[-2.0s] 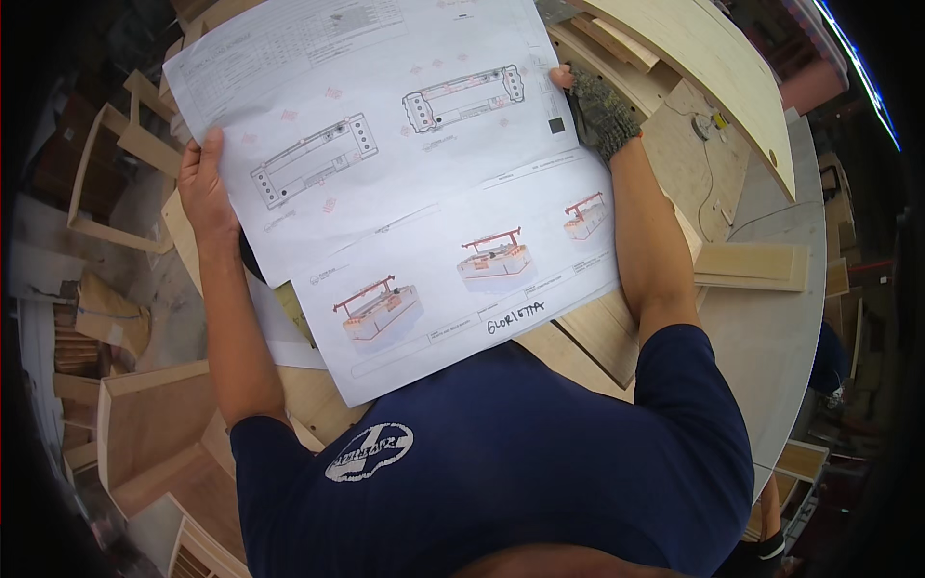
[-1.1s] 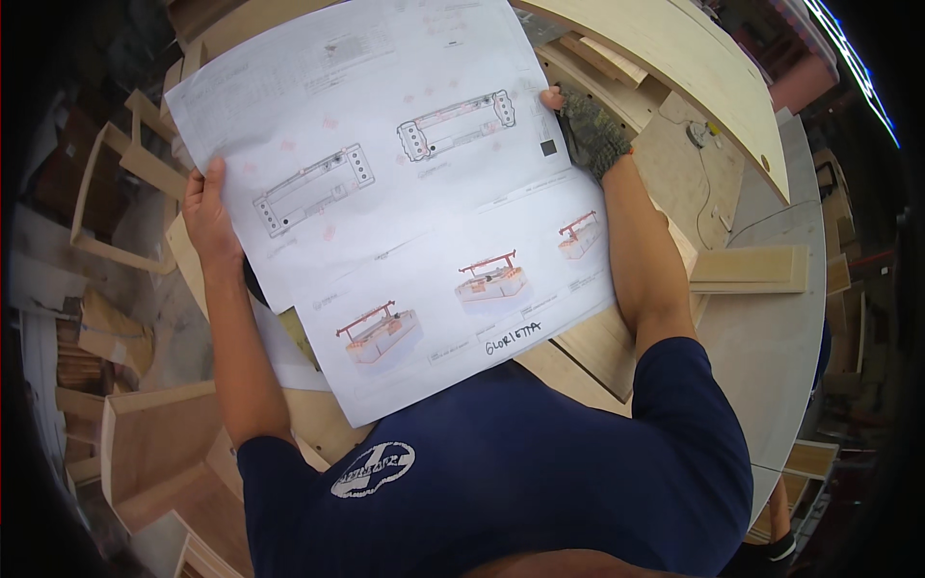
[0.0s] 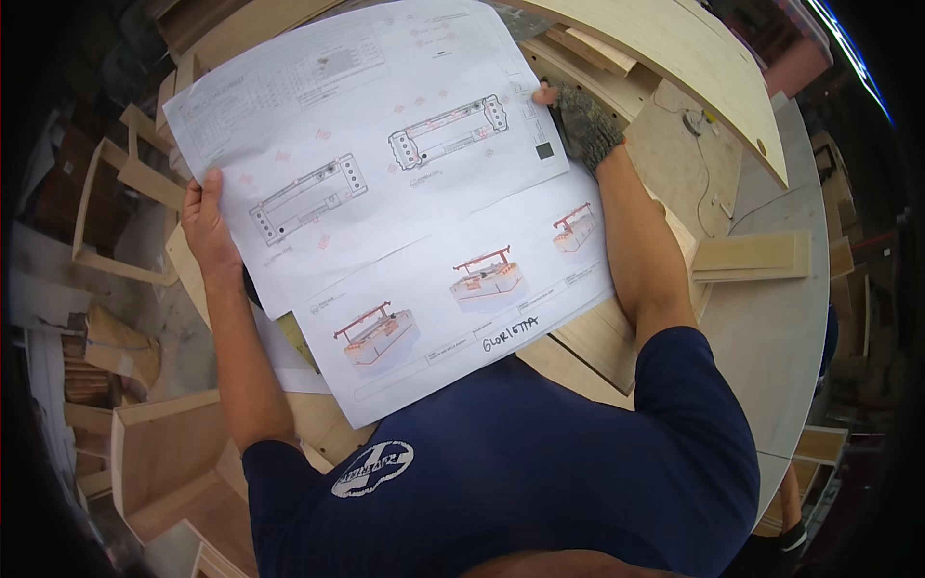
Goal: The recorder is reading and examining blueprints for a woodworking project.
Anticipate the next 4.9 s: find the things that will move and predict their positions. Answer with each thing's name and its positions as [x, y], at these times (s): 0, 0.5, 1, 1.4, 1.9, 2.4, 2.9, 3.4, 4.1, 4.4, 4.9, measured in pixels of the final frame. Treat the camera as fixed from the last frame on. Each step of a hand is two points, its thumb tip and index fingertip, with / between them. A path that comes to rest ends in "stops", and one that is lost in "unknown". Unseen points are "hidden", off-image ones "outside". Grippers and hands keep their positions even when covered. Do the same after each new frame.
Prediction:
white blueprint sheet with plan drawings: [364, 143] [375, 152] [408, 159] [407, 170] [412, 160] [418, 161] [405, 169] [397, 164] [394, 170] [393, 164] [371, 154]
left hand: [213, 168]/[219, 163] [222, 172]/[222, 162] outside/[583, 525] unknown
right hand: [534, 89]/[535, 84] [537, 94]/[536, 91] [533, 96]/[530, 87] [544, 107]/[541, 101] [547, 105]/[536, 94] [550, 97]/[539, 93] [547, 107]/[544, 96] [537, 101]/[536, 90] [537, 108]/[531, 96] [531, 109]/[525, 91] [514, 97]/[519, 84]

